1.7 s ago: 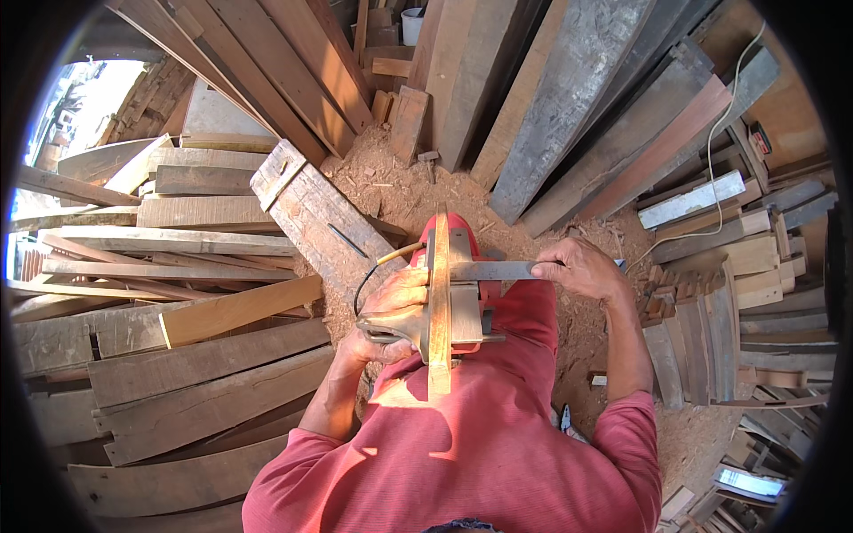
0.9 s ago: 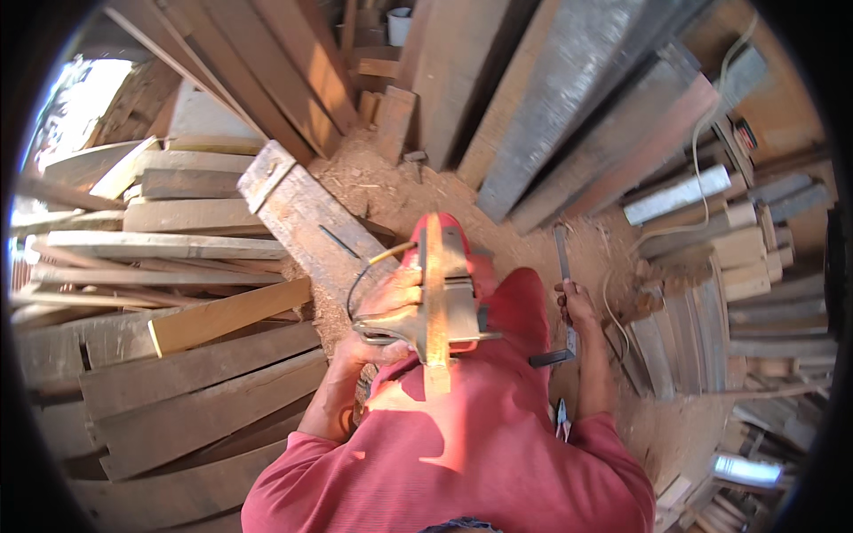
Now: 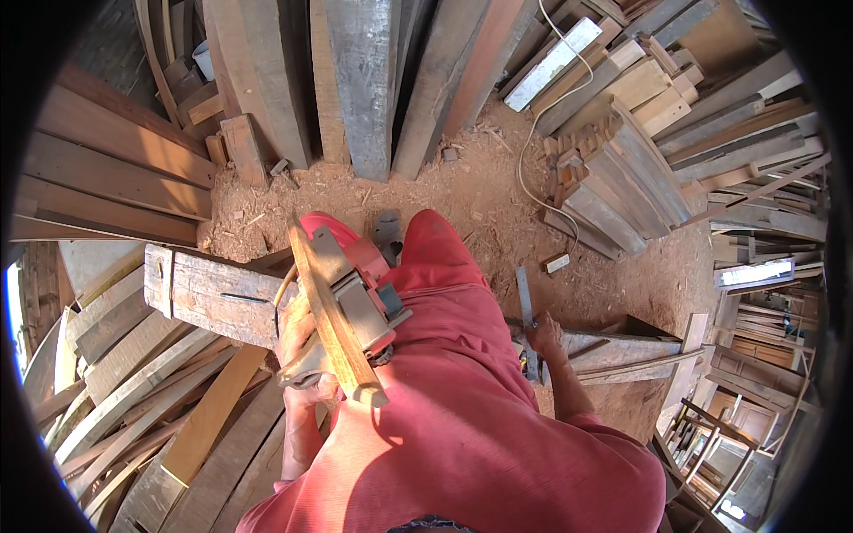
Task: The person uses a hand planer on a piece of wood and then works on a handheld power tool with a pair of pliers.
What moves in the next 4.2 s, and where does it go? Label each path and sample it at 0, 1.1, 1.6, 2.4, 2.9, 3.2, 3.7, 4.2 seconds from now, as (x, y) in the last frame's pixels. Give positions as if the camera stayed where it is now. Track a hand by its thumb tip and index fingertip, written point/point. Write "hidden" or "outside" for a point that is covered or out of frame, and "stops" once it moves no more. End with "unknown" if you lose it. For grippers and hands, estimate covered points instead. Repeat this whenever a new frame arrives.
red electric planer with wooden fence: (344, 304) (333, 300) (315, 287) (326, 278) (323, 262) (316, 256) (305, 262) (302, 279)
metal try square: (528, 324) (503, 367) stops
red-handled pliers: hidden (558, 305) (390, 319) (342, 358) (256, 493) outside (284, 407) (273, 402)
left hand: (355, 362)/(327, 310) (333, 347)/(318, 307) (285, 300)/(281, 268) (293, 290)/(290, 262) (300, 262)/(302, 246) (296, 266)/(283, 237) (268, 278)/(263, 250) (271, 293)/(277, 263)
right hand: (523, 328)/(538, 317) (555, 310)/(556, 312) (489, 304)/(442, 258) (447, 334)/(439, 333) (420, 351)/(412, 337) (399, 358)/(397, 345) (431, 328)/(392, 336) (422, 312)/(393, 330)

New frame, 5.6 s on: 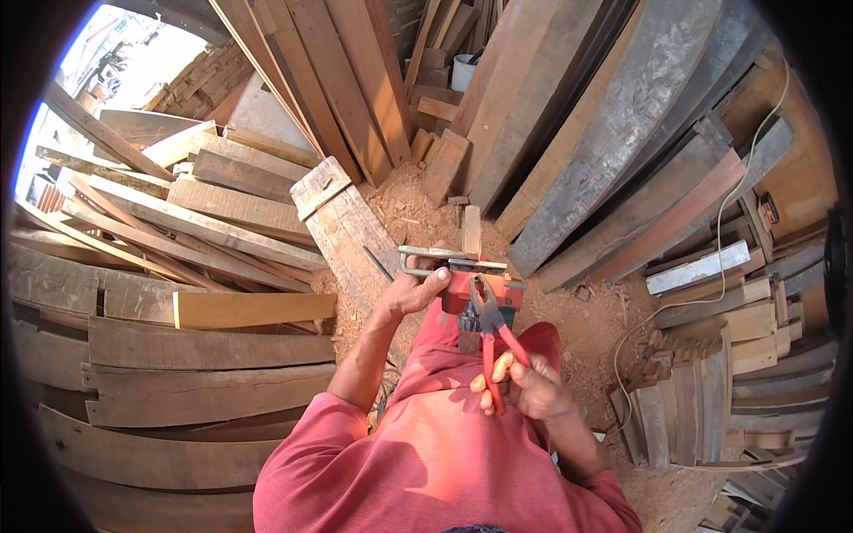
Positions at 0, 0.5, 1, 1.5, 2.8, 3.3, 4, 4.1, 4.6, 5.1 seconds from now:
red electric planer with wooden fence: (469, 285) (472, 292) (476, 286) (476, 290) (475, 293) (481, 296) (477, 299) (471, 300) (470, 316) (469, 336)
red-handled pliers: (493, 326) (513, 326) (494, 329) (510, 330) (512, 332) (509, 339) (545, 358) (578, 346) (563, 284) (411, 229)
left hand: (449, 274)/(458, 256) (451, 280)/(460, 260) (456, 275)/(460, 254) (455, 279)/(463, 260) (457, 286)/(467, 265) (460, 288)/(466, 258) (453, 288)/(462, 260) (443, 283)/(455, 259) (436, 320)/(453, 301) (451, 365)/(472, 339)
right hand: (520, 364)/(499, 378) (557, 342)/(545, 367) (524, 367)/(505, 384) (554, 357)/(522, 373) (558, 354)/(530, 376) (541, 370)/(525, 393) (567, 400)/(538, 379) (585, 395)/(563, 382) (557, 305)/(561, 305) (425, 245)/(434, 239)

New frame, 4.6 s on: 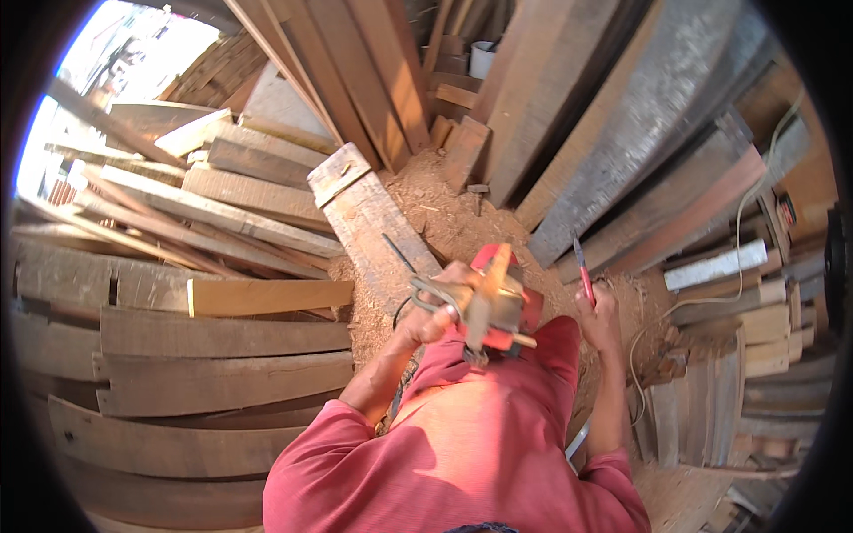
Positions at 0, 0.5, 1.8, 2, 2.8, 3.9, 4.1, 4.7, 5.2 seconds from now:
red electric planer with wooden fence: (490, 306) (490, 327) (454, 300) (460, 301) (474, 304) (492, 318) stops
metal try square: (577, 442) hidden hidden hidden (568, 450) (584, 303) (576, 302) (564, 302) (571, 308)
red-handled pliers: (585, 276) (430, 217) (405, 245) stops
left hand: (457, 310)/(473, 291) (471, 358)/(493, 331) (426, 342)/(452, 318) (433, 333)/(459, 310) (456, 324)/(475, 298) (464, 336)/(486, 309) (460, 336)/(482, 309) (458, 331)/(480, 306) (465, 338)/(486, 308)
right hand: (578, 298)/(582, 297) (444, 233)/(454, 228) (431, 264)/(433, 260) (444, 200)/(442, 199) (572, 443)/(579, 449) (581, 316)/(588, 321) (571, 317)/(577, 319) (555, 317)/(557, 317) (558, 319)/(561, 323)

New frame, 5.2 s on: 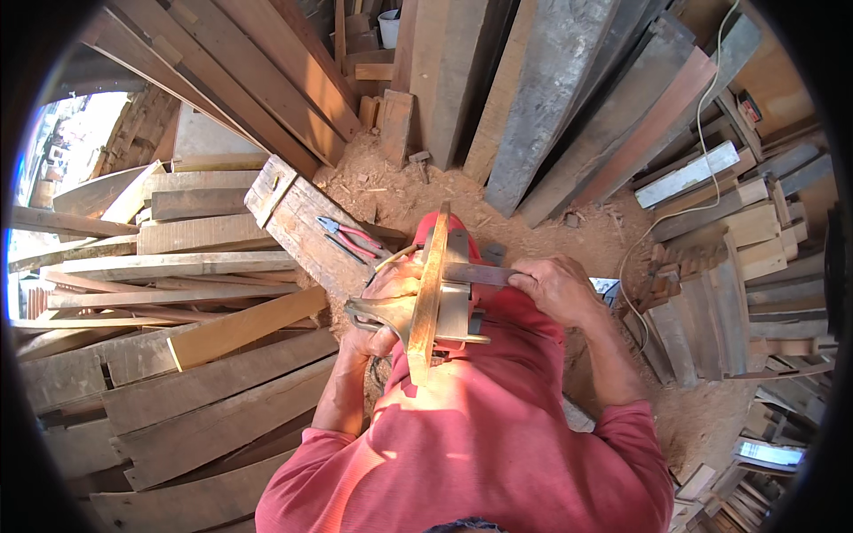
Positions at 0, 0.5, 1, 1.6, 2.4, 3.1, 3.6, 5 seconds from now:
red electric planer with wooden fence: (439, 293) (410, 321) (406, 322) (414, 316) (426, 313) (473, 312) hidden hidden
metal try square: (505, 277) (475, 276) (472, 273) (480, 271) (491, 272) (520, 283) stops
left hand: (412, 327)/(429, 289) (392, 365)/(404, 318) (392, 370)/(404, 318) (392, 368)/(408, 313) (396, 366)/(417, 307) (434, 378)/(460, 307) unknown
right hand: (513, 280)/(520, 282) (484, 273)/(496, 272) (481, 269)/(494, 269) (486, 270)/(501, 267) (499, 272)/(515, 272) (533, 287)/(532, 283) (526, 285)/(523, 283) (526, 284)/(523, 284)

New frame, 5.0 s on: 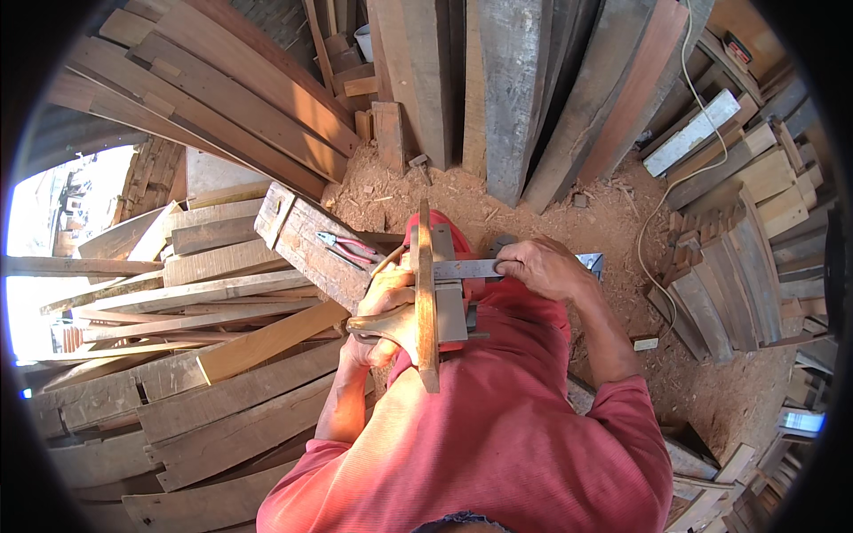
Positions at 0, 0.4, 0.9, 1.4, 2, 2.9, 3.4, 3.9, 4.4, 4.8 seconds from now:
red electric planer with wooden fence: hidden hidden hidden hidden (434, 298) (432, 299) (432, 297) (418, 289) stops
metal try square: (492, 268) (491, 268) (489, 268) (490, 268) (491, 267) (491, 268) (504, 252) (594, 361) (567, 261) (533, 248)
right hand: (502, 269)/(504, 270) (503, 269)/(504, 265) (501, 270)/(502, 267) (501, 270)/(502, 267) (503, 269)/(505, 267) (503, 269)/(504, 267) (518, 258)/(527, 261) (589, 345)/(587, 355) (569, 263)/(573, 277) (535, 245)/(518, 248)

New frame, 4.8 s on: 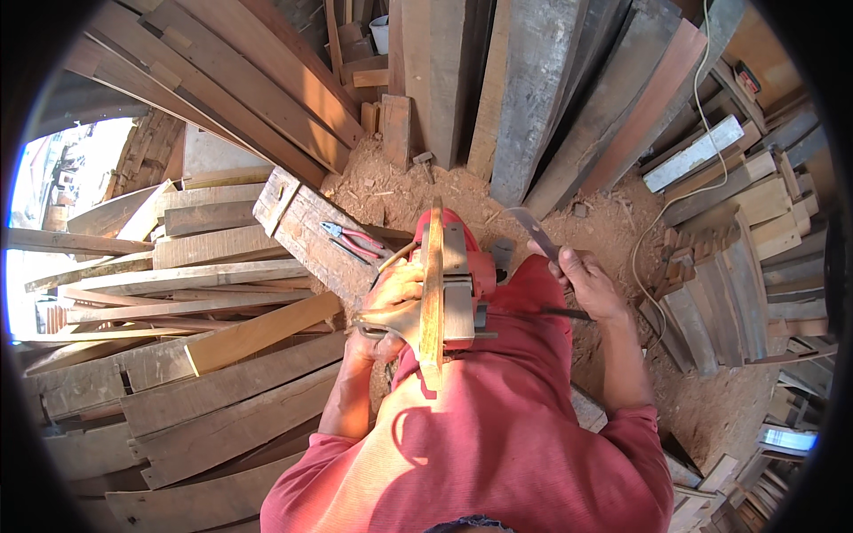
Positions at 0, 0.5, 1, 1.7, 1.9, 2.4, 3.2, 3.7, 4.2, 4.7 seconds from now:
metal try square: (553, 253) (517, 262) (510, 265) (509, 263) (508, 262) (510, 262) (506, 263) (506, 263) (508, 264) (513, 267)
left hand: (420, 331)/(425, 296) (418, 340)/(434, 288) stops
right hand: (558, 250)/(537, 252) (512, 272)/(516, 249) (503, 276)/(505, 252) (504, 273)/(506, 249) (505, 272)/(507, 249) (505, 271)/(506, 249) (503, 270)/(505, 249) (503, 271)/(505, 250) stops

